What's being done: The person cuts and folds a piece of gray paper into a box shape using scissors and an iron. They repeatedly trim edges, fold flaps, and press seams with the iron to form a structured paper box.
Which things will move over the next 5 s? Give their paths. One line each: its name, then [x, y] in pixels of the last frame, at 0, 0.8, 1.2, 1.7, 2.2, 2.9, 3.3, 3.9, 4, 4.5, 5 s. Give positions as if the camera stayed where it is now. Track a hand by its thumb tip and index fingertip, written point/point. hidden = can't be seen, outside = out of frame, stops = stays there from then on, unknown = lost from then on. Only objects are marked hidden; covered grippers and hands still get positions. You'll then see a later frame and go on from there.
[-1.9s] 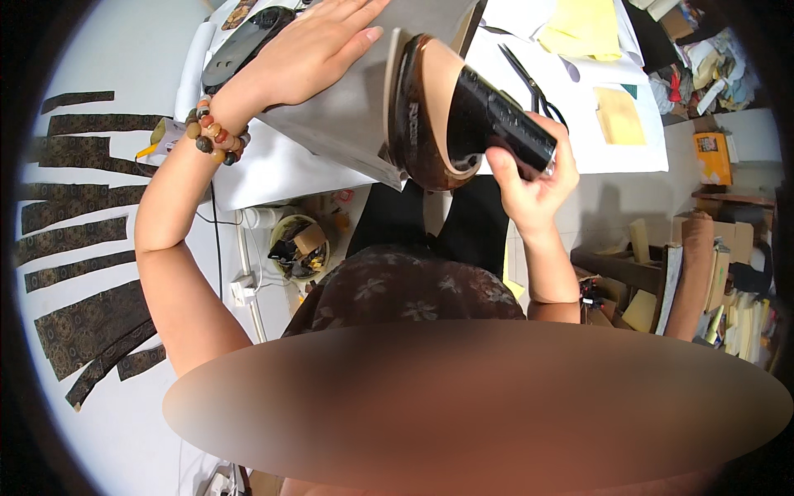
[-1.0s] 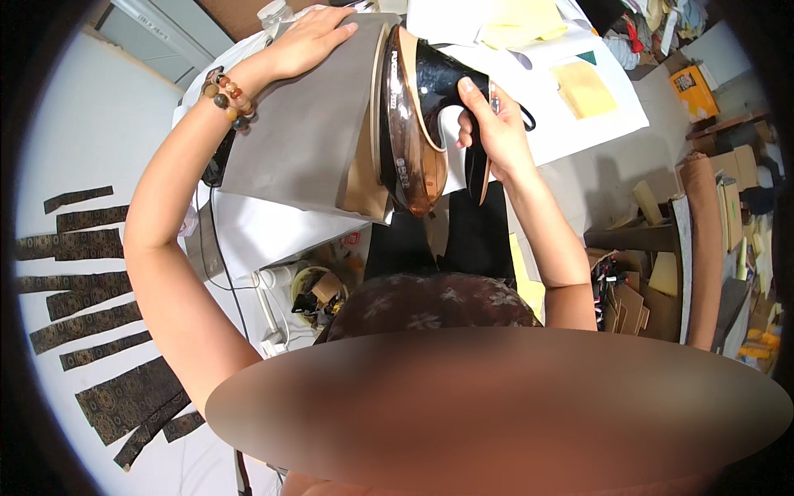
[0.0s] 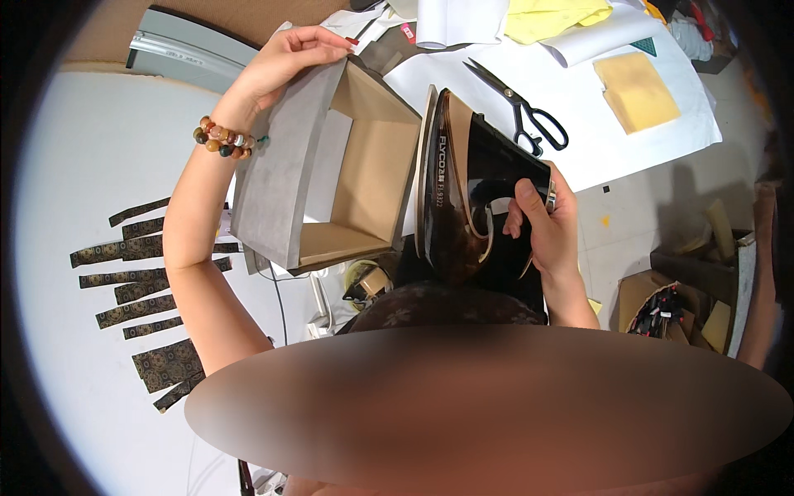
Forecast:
black and gold iron: [474, 184] [471, 182] [464, 188] [463, 192] [412, 140] [400, 163] [384, 133] [389, 131] [391, 133] [381, 126] [343, 182]
gray paper-covered box: [325, 161] [326, 165] [323, 167] [325, 163] [307, 164] [308, 163] [307, 160] [310, 158] [308, 158] [304, 169] [296, 207]
left hand: [340, 50]/[347, 54] [327, 58]/[339, 56] [337, 61]/[344, 56] [332, 51]/[341, 44] [302, 49]/[316, 31] [319, 63]/[326, 48] [319, 63]/[324, 48] [321, 60]/[325, 45] [322, 60]/[327, 46] [291, 124]/[295, 81] [286, 162]/[287, 109]
right hand: [519, 179]/[511, 170] [513, 182]/[508, 173] [505, 188]/[502, 178] [501, 191]/[499, 182] [449, 114]/[456, 127] [427, 121]/[433, 131] [416, 94]/[426, 105] [416, 84]/[429, 100] [419, 84]/[433, 103] [421, 89]/[422, 90] [381, 202]/[392, 138]

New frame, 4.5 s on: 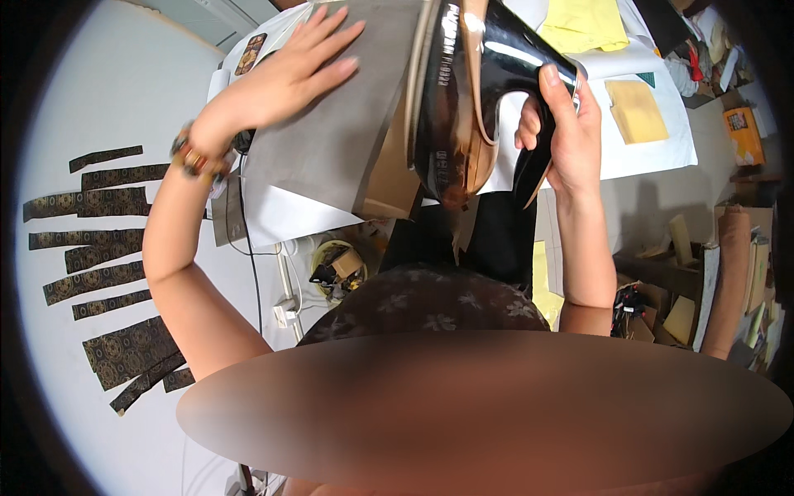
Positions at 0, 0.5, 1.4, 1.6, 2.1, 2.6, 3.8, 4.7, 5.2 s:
black and gold iron: [478, 89] [430, 129] [566, 167] [586, 174] [568, 122] [467, 28] [507, 39] [399, 169] [413, 177]
gray paper-covered box: [347, 118] [333, 159] [346, 125] [333, 109] [352, 115] [358, 113] [359, 128] [330, 162] [325, 170]
left hand: [350, 64]/[363, 21] [340, 102]/[355, 45] [282, 83]/[292, 64] [289, 20]/[309, 21] [308, 51]/[321, 61] [378, 8]/outside [326, 85]/[334, 38] [316, 67]/[313, 36] [335, 93]/[330, 44]
right hand: [541, 70]/[524, 71] [476, 162]/[494, 103] [606, 226]/[620, 181] [621, 235]/[639, 193] [618, 153]/[621, 124] outside outside [384, 180]/[405, 120] [442, 214]/[436, 148]

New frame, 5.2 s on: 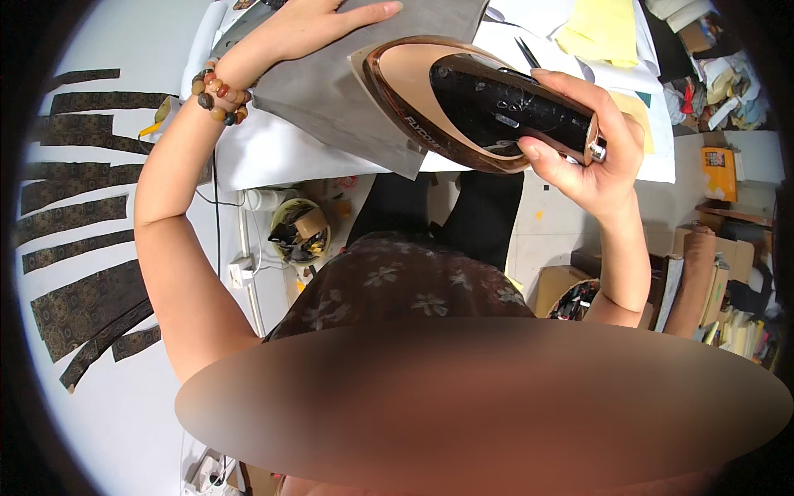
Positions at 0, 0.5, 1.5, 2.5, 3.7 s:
black and gold iron: [471, 104] [566, 22] [353, 13] stops
gray paper-covered box: [345, 93] [367, 69] [390, 92] [404, 70] [400, 77]
left hand: [386, 13]/outside [414, 162]/[356, 152] [386, 146]/[371, 141] [376, 150]/[365, 157] [377, 159]/[372, 151]

